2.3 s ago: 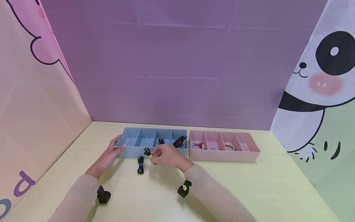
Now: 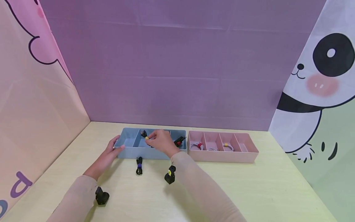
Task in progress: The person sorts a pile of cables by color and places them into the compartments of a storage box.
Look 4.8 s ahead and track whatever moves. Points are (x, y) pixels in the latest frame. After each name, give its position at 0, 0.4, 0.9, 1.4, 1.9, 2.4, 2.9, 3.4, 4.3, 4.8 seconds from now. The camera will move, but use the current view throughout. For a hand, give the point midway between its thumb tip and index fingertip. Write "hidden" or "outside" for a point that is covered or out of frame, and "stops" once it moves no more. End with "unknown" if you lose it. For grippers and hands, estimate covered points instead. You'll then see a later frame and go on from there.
black cable bundle with yellow tie: (146, 137) (141, 146) stops
right hand: (143, 140) (143, 139) (143, 140) (143, 143) (142, 147) (139, 151) (137, 157) (136, 163) (136, 170) (139, 171)

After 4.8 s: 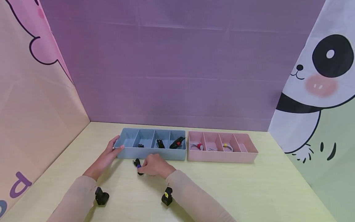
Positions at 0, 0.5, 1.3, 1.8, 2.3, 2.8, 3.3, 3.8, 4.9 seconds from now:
black cable bundle with blue tie: (139, 166) (139, 166) (139, 169) (139, 166) (137, 158) (135, 151) (134, 143) (131, 140) (130, 138)
right hand: (139, 171) (138, 169) (139, 170) (140, 168) (137, 160) (136, 153) (134, 146) (130, 144) (128, 140)

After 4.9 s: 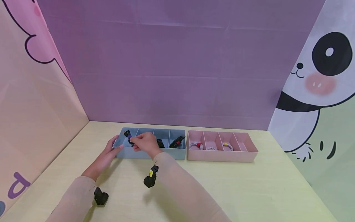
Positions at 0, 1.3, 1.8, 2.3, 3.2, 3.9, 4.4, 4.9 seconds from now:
black cable bundle with blue tie: (130, 138) (115, 145) stops
right hand: (127, 139) (128, 139) (131, 140) (133, 141) (141, 147) (156, 150) (165, 151) (180, 153)

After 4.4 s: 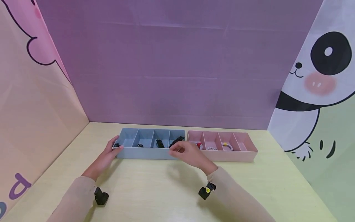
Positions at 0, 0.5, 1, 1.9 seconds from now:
right hand: (165, 151) (179, 153) (195, 151) (217, 148)

